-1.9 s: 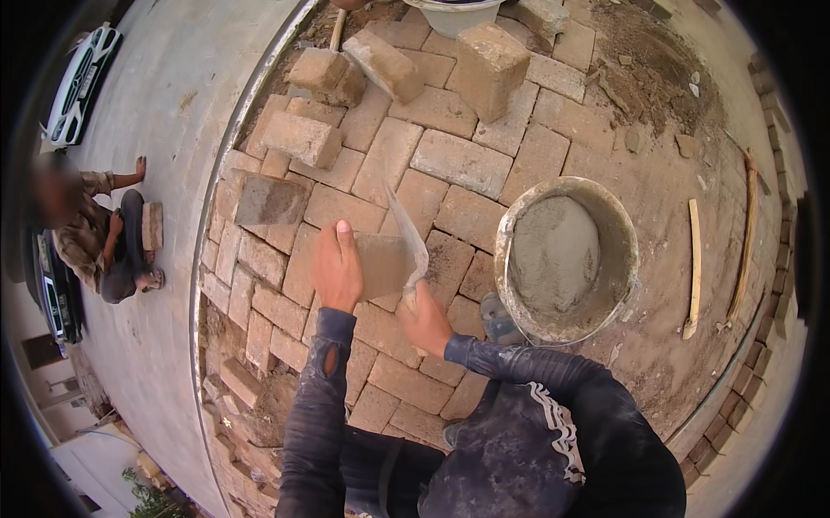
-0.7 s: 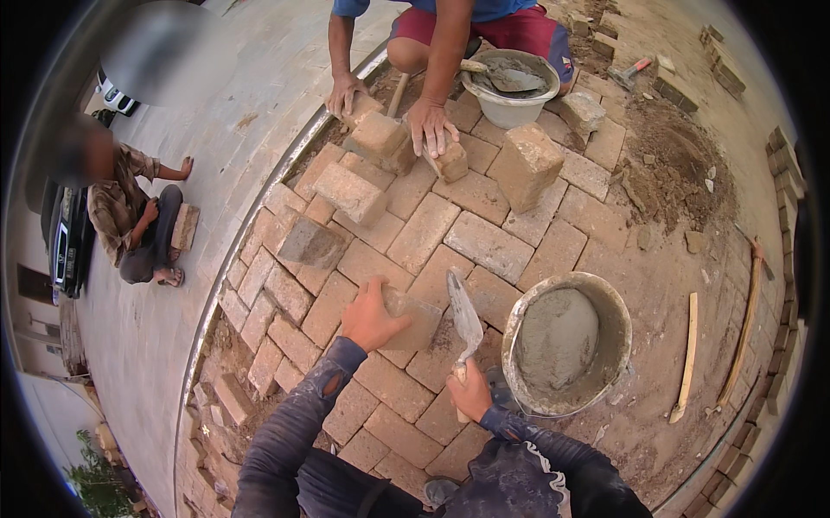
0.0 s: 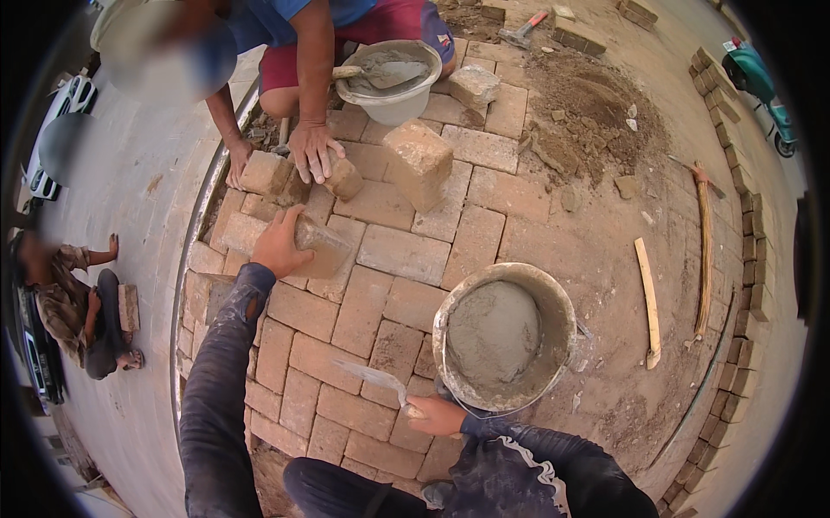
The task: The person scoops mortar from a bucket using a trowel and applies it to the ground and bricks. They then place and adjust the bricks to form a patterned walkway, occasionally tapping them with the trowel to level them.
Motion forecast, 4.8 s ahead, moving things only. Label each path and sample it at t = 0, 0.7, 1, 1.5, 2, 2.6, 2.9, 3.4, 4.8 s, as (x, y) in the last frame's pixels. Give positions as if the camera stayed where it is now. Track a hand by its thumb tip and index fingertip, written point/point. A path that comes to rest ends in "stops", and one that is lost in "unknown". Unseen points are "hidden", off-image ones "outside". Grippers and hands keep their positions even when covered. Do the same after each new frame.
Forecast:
steel trowel with wooden handle: (380, 381) (734, 364) (624, 249) (567, 172) (512, 161) (609, 145) (536, 153) (489, 137) (567, 215)
tan paving brick: (419, 164) (419, 164) (419, 164) (419, 164) (419, 164) (426, 143) (426, 169) (432, 186) (541, 218)
left hand: (311, 254)/(300, 206) (374, 335)/(376, 336) (351, 348)/(352, 352) (306, 382)/(306, 387) (397, 198)/(359, 206) (455, 150)/(393, 135) (461, 180)/(402, 151) (456, 203)/(403, 176) (551, 249)/(530, 189)
right hand: (410, 424)/(406, 406) (709, 444)/(721, 425) (634, 310)/(642, 279) (582, 208)/(590, 200) (537, 193)/(544, 184) (627, 180)/(624, 175) (582, 188)/(571, 165) (517, 164)/(506, 142) (594, 258)/(591, 252)

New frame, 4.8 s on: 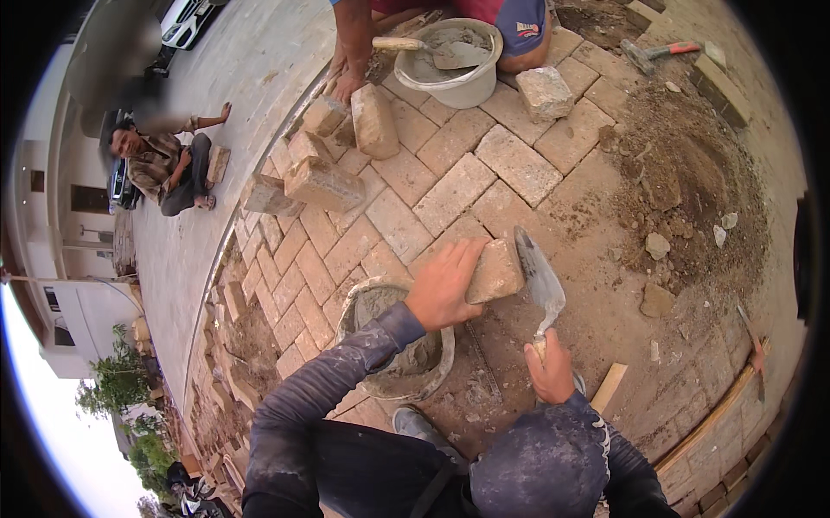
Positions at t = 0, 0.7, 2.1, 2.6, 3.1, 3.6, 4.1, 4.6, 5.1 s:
steel trowel with wooden handle: (542, 285) (569, 272) (583, 276) (620, 303) (601, 292) (510, 243) (522, 238) (415, 226) (515, 235)
tan paving brick: (490, 271) (503, 253) (535, 241) (395, 218) (302, 255) (294, 257) (318, 269) (313, 267) (302, 237)
left hand: (477, 305)/(485, 238) (514, 252)/(471, 218) (536, 269)/(529, 205) (403, 234)/(376, 189) (303, 264)/(278, 247) (301, 267)/(278, 240) (310, 297)/(323, 279) (313, 302)/(305, 271) (301, 255)/(283, 223)
right hand: (530, 345)/(540, 337) (552, 336)/(563, 325) (559, 320)/(563, 324) (598, 352)/(603, 351) (584, 346)/(589, 345) (516, 310)/(523, 304) (528, 305)/(537, 293) (440, 279)/(449, 262) (522, 296)/(534, 290)

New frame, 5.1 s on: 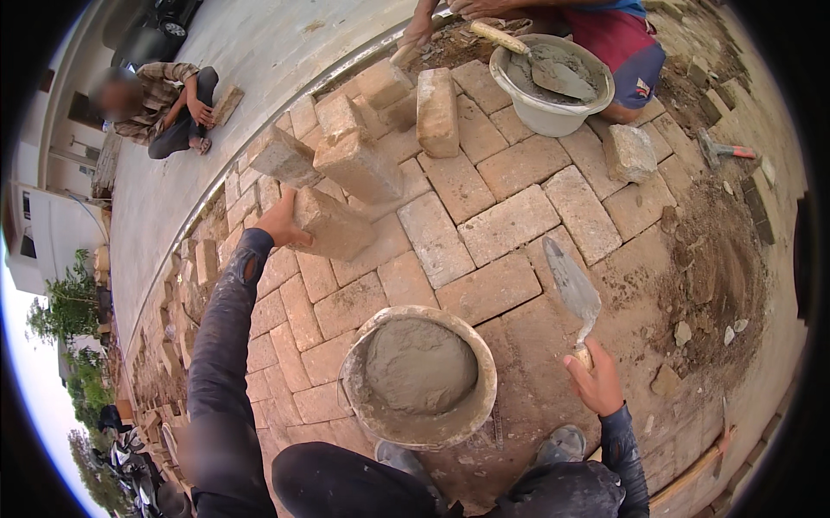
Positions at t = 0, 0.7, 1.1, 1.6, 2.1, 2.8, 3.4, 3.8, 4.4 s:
steel trowel with wooden handle: (575, 291) (615, 332) (603, 329) (537, 284) (538, 258) (553, 273) (623, 351) (622, 289) (616, 286)
tan paving brick: (359, 166) (387, 172) (484, 227) (510, 275) (527, 254) (517, 255) (395, 207) stops
left hand: (310, 238)/(296, 192) (375, 172)/(348, 135) (460, 216)/(426, 165) (481, 292)/(475, 207) (512, 278)/(483, 205) (503, 270)/(504, 204) (393, 198)/(353, 172) (438, 172)/(397, 115) (453, 135)/(413, 124)
right hand: (568, 357)/(575, 352) (595, 389)/(597, 389) (576, 393)/(581, 386) (507, 349)/(519, 335) (523, 324)/(533, 312) (545, 333)/(551, 330) (595, 401)/(597, 400) (603, 343)/(618, 334) (593, 335)/(612, 331)

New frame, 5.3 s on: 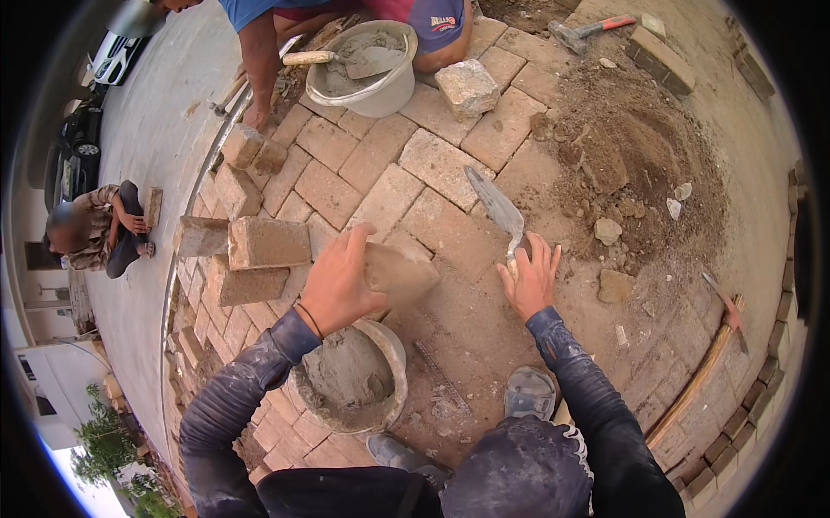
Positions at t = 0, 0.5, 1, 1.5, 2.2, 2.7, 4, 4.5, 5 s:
steel trowel with wooden handle: (499, 211) (437, 278) (473, 263) (474, 259) (463, 256) (426, 299) (531, 299) (525, 276) (514, 241)
paving brick with grey face: (397, 275) (390, 290) (399, 265) (416, 269) (414, 257) (405, 253) (338, 238) (314, 246) (308, 257)
left hand: (380, 290)/(366, 228) (395, 322)/(360, 265) (394, 241)/(353, 261) (405, 294)/(391, 236) (410, 288)/(381, 235) (398, 300)/(367, 247) (347, 253)/(313, 229) (320, 256)/(287, 231) (297, 229)/(263, 218)
right hand: (503, 266)/(519, 255) (462, 348)/(475, 330) (484, 332)/(495, 319) (471, 336)/(484, 321) (475, 334)/(487, 319) (475, 353)/(478, 339) (524, 361)/(535, 351) (523, 334)/(536, 318) (551, 284)/(553, 263)

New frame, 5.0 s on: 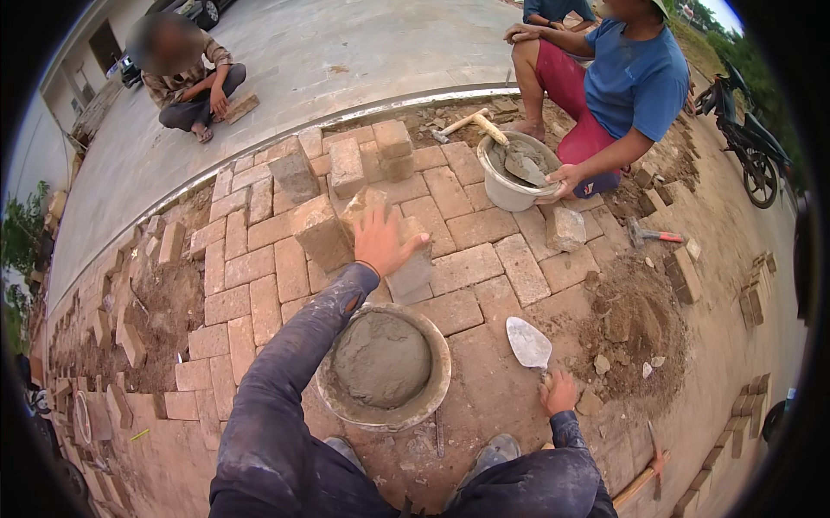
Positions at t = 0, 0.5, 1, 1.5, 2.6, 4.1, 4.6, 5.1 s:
steel trowel with wooden handle: (530, 347) (525, 352) (525, 352) (525, 352) (525, 352) (525, 352) (523, 352) (616, 396)
short cut brick piece: (393, 139) (393, 139) (388, 139) (406, 155) (425, 224) stops
rough mortar-crusted brick chunk: (398, 166) (398, 166) (398, 166) (398, 166) (398, 164) (508, 392) (508, 399) (575, 367)
left hand: (426, 238)/(394, 208) (400, 194)/(371, 190) (393, 205)/(375, 202) (393, 211)/(374, 203) (394, 209)/(376, 203) (507, 417)/(492, 371) (497, 424)/(496, 372) (554, 391)/(567, 337)
right hand: (543, 388)/(552, 374) (502, 281)/(506, 264) (379, 153)/(402, 130) (409, 149)/(415, 156) (411, 179)/(398, 148) (515, 400)/(526, 395) (537, 398)/(552, 382) (574, 435)/(577, 436)

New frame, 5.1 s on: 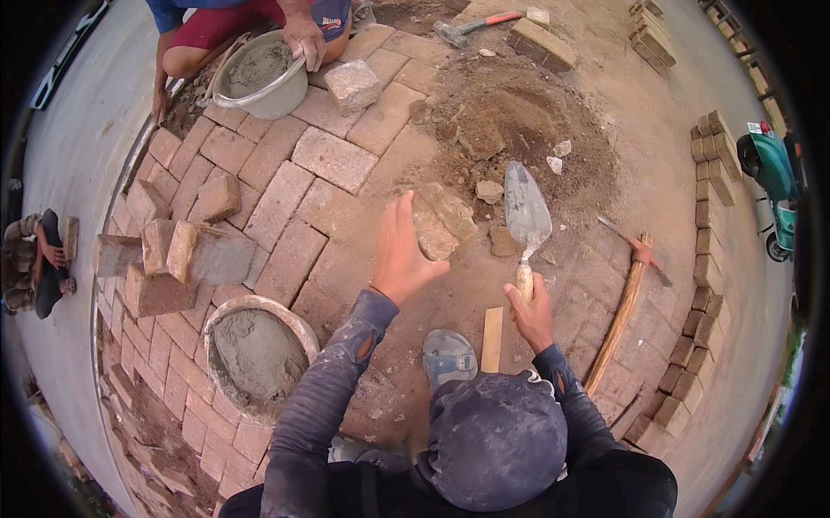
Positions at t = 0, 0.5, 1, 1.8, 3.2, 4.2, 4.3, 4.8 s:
steel trowel with wooden handle: (527, 216) (507, 225) (603, 182) (514, 180) (530, 202) (562, 176) (597, 158) (512, 150)
rough mortar-crusted brick chunk: (441, 221) (454, 240) (447, 240) (447, 240) (449, 241) (465, 239) (453, 229) (447, 230)
left hand: (439, 261)/(406, 197) (449, 292)/(451, 244) (449, 277)/(423, 217) (451, 275)/(426, 220) (452, 264)/(424, 225) (463, 277)/(432, 220) (454, 268)/(420, 213) (451, 262)/(417, 207)
right hand: (506, 285)/(514, 281) (489, 299)/(500, 296) (532, 272)/(532, 272) (510, 275)/(523, 271) (505, 289)/(517, 281) (533, 283)/(545, 277) (541, 271)/(554, 267) (507, 266)/(521, 251)

